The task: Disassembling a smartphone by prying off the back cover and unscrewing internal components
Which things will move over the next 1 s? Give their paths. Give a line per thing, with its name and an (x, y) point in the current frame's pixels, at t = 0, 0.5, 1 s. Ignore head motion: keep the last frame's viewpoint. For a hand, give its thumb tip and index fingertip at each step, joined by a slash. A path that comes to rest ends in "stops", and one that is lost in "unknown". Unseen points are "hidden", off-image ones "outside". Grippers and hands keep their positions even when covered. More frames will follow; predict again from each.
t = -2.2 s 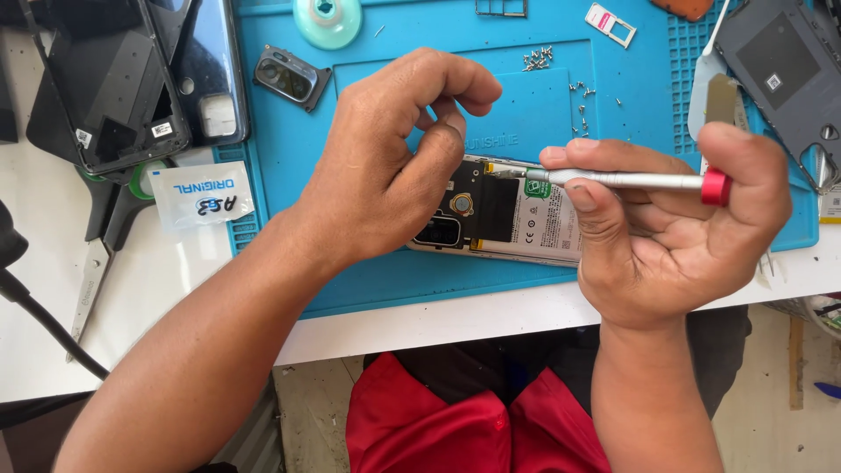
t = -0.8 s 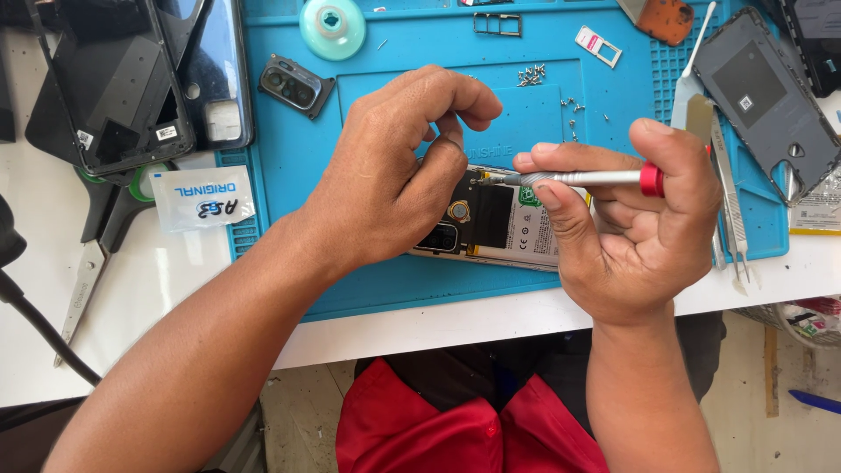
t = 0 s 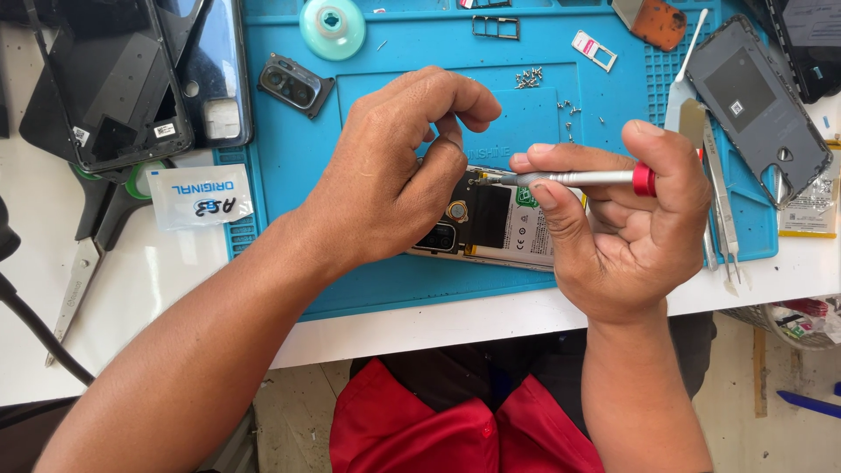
silver precision screwdriver with red cap: (570, 179) (533, 125) (541, 137)
left hand: (442, 142)/(490, 123) (437, 131)/(480, 117) (454, 148)/(469, 147)
right hand: (547, 184)/(630, 133) (480, 151)/(528, 64) (520, 165)/(546, 79)

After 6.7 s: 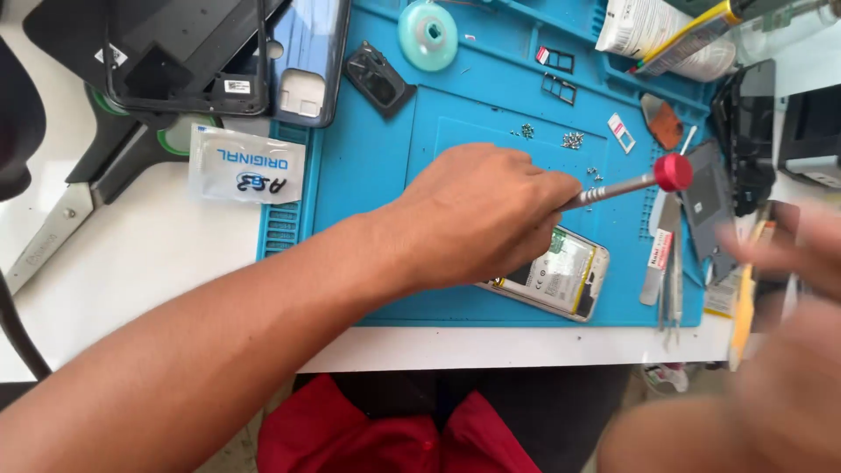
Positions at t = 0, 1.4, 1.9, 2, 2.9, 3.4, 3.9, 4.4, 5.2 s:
silver precision screwdriver with red cap: (607, 192) (620, 227) (625, 227) (627, 226) (663, 226) (668, 224) (674, 231) (606, 263) (589, 297)
left hand: (553, 208)/(546, 210) (516, 215)/(502, 213) (514, 231)/(521, 224) (516, 227)/(512, 225) (515, 215)/(518, 209) (518, 217)/(518, 216) (518, 228)/(522, 224) (485, 187)/(518, 174) (518, 276)/(537, 273)
right hand: outside/(805, 221) (573, 230)/(681, 198) (583, 226)/(680, 201) (582, 226)/(684, 200) (632, 220)/(756, 194) (647, 210)/(762, 197) (645, 224)/(764, 211) (576, 263)/(668, 214) (571, 310)/(619, 272)

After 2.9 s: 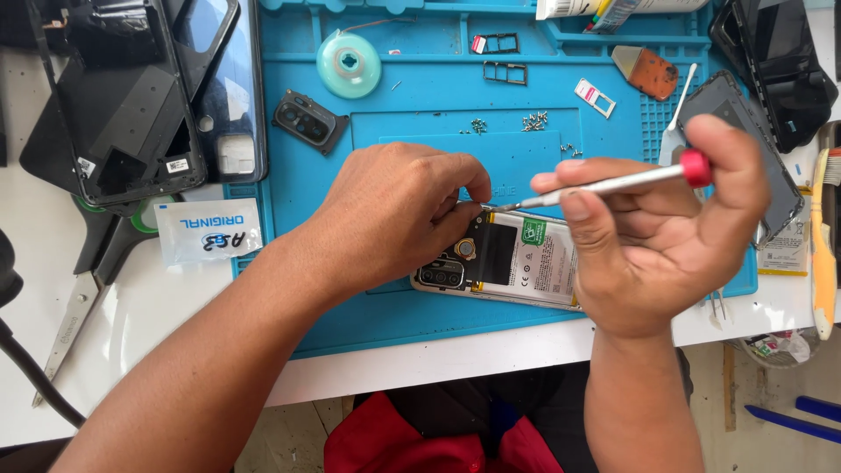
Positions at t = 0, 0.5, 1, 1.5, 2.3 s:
silver precision screwdriver with red cap: (602, 188) (607, 185) (608, 193) (556, 240) (520, 282)
left hand: (473, 205)/(478, 199) (477, 207)/(479, 205) (477, 218)/(481, 213) (433, 184)/(467, 163) (456, 271)/(482, 264)
right hand: (572, 188)/(694, 129) (583, 175)/(703, 131) (579, 191)/(700, 149) (531, 245)/(605, 174) (514, 298)/(534, 252)

